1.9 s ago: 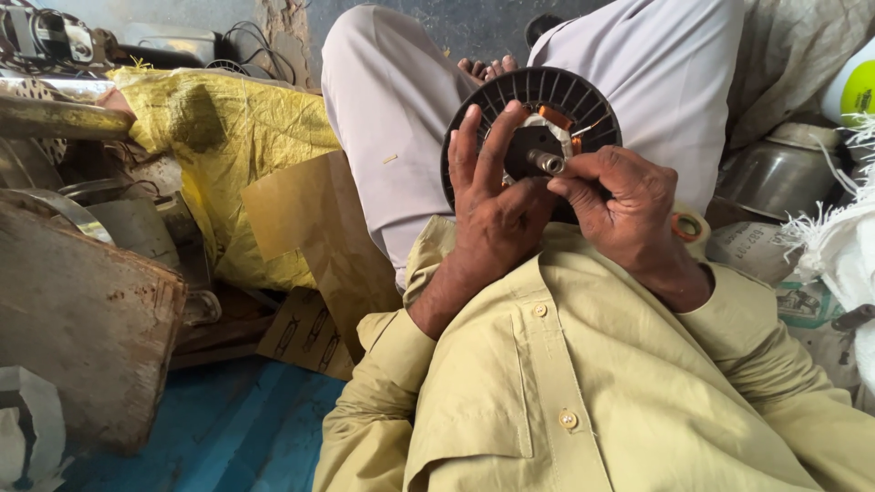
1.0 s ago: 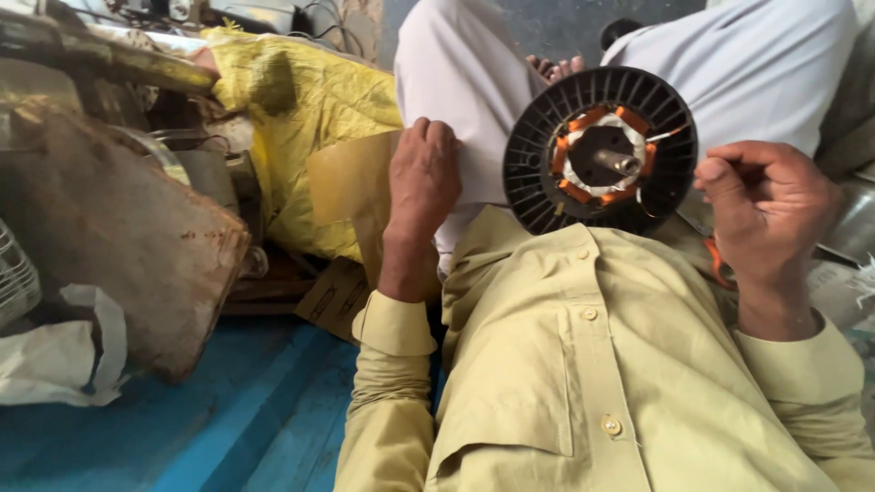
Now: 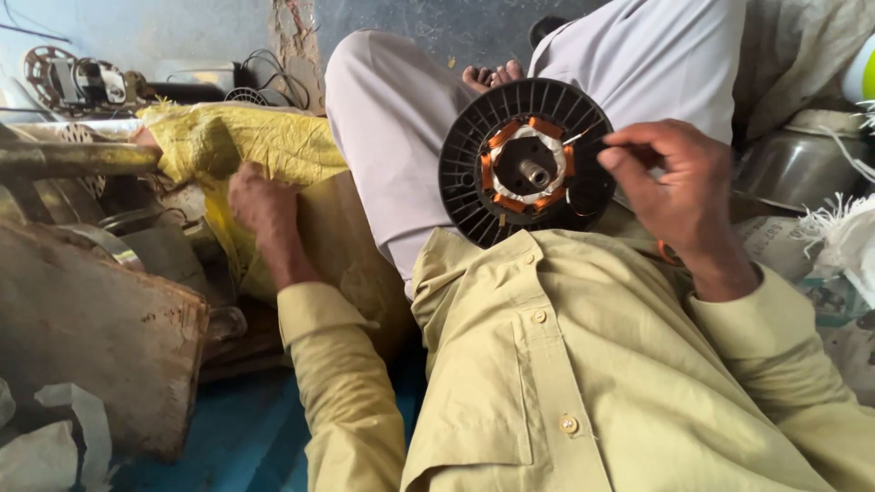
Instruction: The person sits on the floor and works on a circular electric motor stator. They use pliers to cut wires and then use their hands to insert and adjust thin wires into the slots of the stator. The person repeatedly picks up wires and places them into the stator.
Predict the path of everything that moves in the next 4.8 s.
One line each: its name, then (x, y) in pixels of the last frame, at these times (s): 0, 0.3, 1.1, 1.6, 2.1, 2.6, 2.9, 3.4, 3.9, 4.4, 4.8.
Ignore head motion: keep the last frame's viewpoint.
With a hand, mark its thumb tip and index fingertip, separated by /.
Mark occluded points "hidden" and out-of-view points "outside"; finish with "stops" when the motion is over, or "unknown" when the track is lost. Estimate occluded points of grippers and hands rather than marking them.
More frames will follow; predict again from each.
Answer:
left hand: (280, 180)/(263, 172) (322, 166)/(312, 158) (536, 198)/(531, 188) (536, 196)/(531, 186) (535, 216)/(530, 185) (542, 210)/(526, 185) (541, 192)/(541, 183) (523, 191)/(521, 183) (550, 179)/(552, 165) (534, 188)/(544, 173) (492, 198)/(506, 187)
right hand: (604, 153)/(614, 141) (549, 180)/(555, 154) (539, 197)/(544, 179) (541, 190)/(546, 181) (540, 183)/(550, 174) (538, 184)/(547, 176) (540, 188)/(549, 181) (547, 178)/(555, 153) (561, 169)/(564, 162) (582, 135)/(590, 113) (583, 171)/(589, 159)

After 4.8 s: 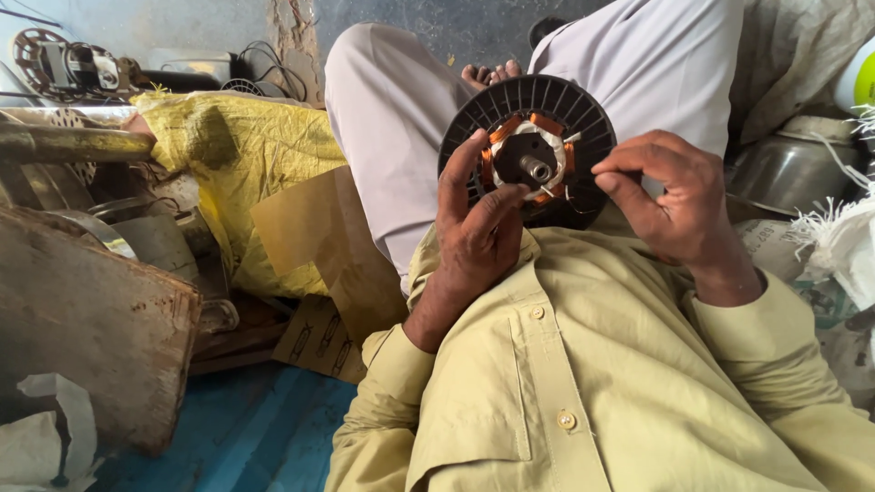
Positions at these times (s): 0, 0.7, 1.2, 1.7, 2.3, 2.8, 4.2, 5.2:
left hand: (507, 198)/(522, 186) (489, 189)/(492, 168) (483, 168)/(478, 139) (496, 154)/(499, 133) (516, 207)/(520, 196) (547, 211)/(540, 190) (478, 137)/(481, 133) (481, 142)/(477, 137)
right hand: (599, 175)/(605, 164) (611, 144)/(614, 144) (567, 158)/(578, 143) (565, 157)/(571, 144) (573, 176)/(585, 149) (572, 178)/(583, 154) (569, 162)/(582, 150) (561, 169)/(578, 156)

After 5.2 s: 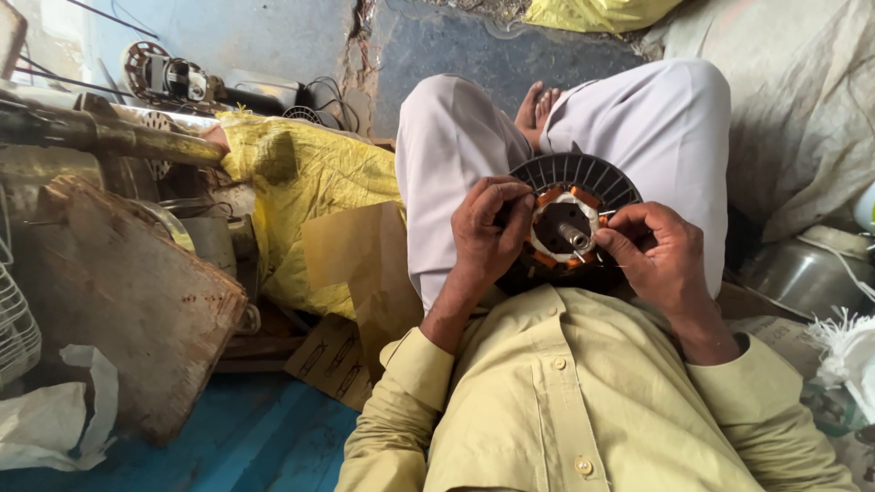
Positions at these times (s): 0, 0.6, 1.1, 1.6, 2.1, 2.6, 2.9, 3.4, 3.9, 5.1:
left hand: (527, 199)/(524, 194) (525, 198)/(522, 194) (525, 196)/(524, 191) (525, 197)/(524, 192) (525, 197)/(524, 192) (526, 198)/(525, 194) (526, 198)/(525, 194) (525, 198)/(524, 194) (590, 271)/(580, 254) (586, 273)/(573, 253)
right hand: (596, 234)/(612, 224) (597, 231)/(609, 222) (590, 247)/(598, 230) (587, 240)/(591, 225) (630, 211)/(637, 198) (605, 229)/(613, 222) (621, 232)/(629, 226) (612, 269)/(628, 260) (641, 245)/(659, 243) (579, 264)/(581, 253)

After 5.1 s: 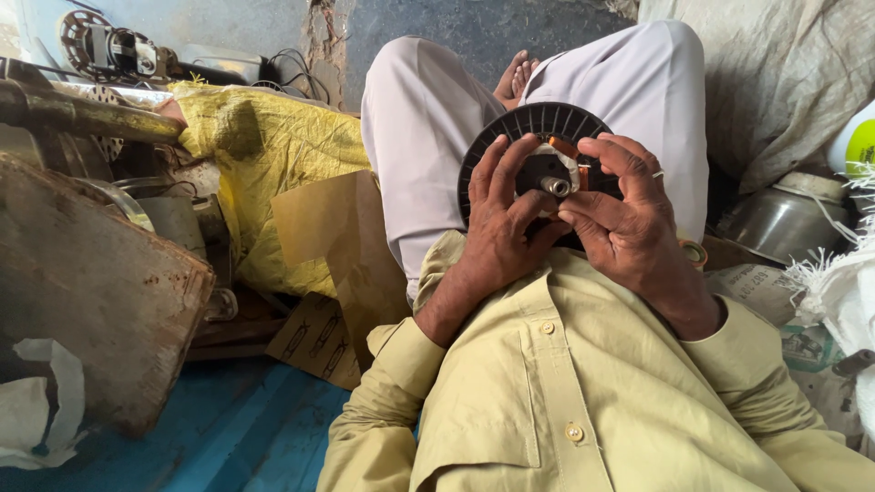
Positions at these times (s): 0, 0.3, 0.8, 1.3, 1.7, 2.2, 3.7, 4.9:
orange-handled scissors: (659, 262) (659, 262) (659, 262) (659, 262) (659, 262) (639, 235) hidden (289, 171)
left hand: (566, 224)/(552, 202) (565, 226)/(552, 205) (561, 219)/(556, 201) (474, 161)/(470, 142) (475, 153)/(482, 134) (475, 154)/(479, 136) (269, 165)/(273, 161) (510, 163)/(509, 132)
right hand: (559, 213)/(561, 200) (559, 212)/(560, 200) (560, 211)/(563, 197) (643, 135)/(651, 109) (619, 151)/(616, 137) (633, 246)/(635, 219) (658, 188)/(668, 178) (594, 135)/(592, 125)

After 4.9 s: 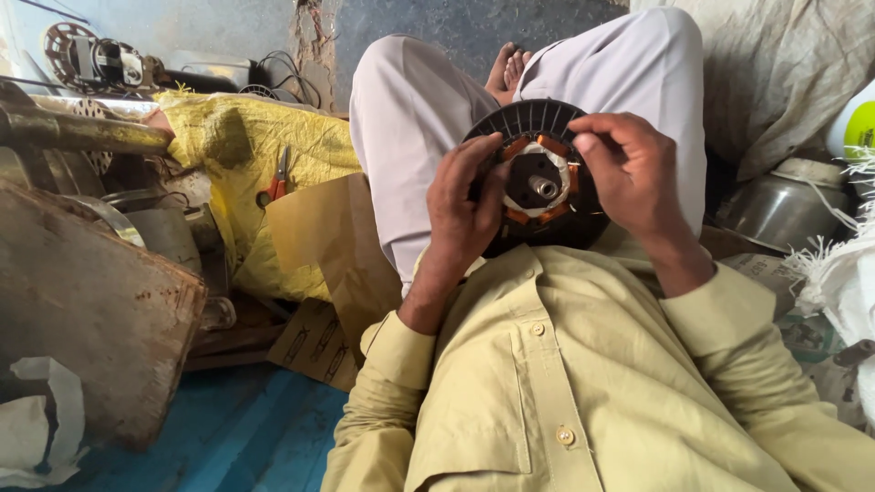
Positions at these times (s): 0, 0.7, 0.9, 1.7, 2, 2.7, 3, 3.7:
left hand: (497, 167)/(494, 137) (503, 139)/(509, 136) (505, 139)/(509, 135) (504, 139)/(507, 136) (503, 138)/(505, 135) (473, 140)/(487, 134) (482, 142)/(489, 137) (485, 163)/(493, 147)
right hand: (581, 136)/(578, 126) (580, 125)/(578, 118) (578, 125)/(579, 119) (572, 154)/(567, 140) (567, 157)/(565, 135) (572, 139)/(561, 127) (562, 153)/(547, 138) (573, 136)/(574, 132)

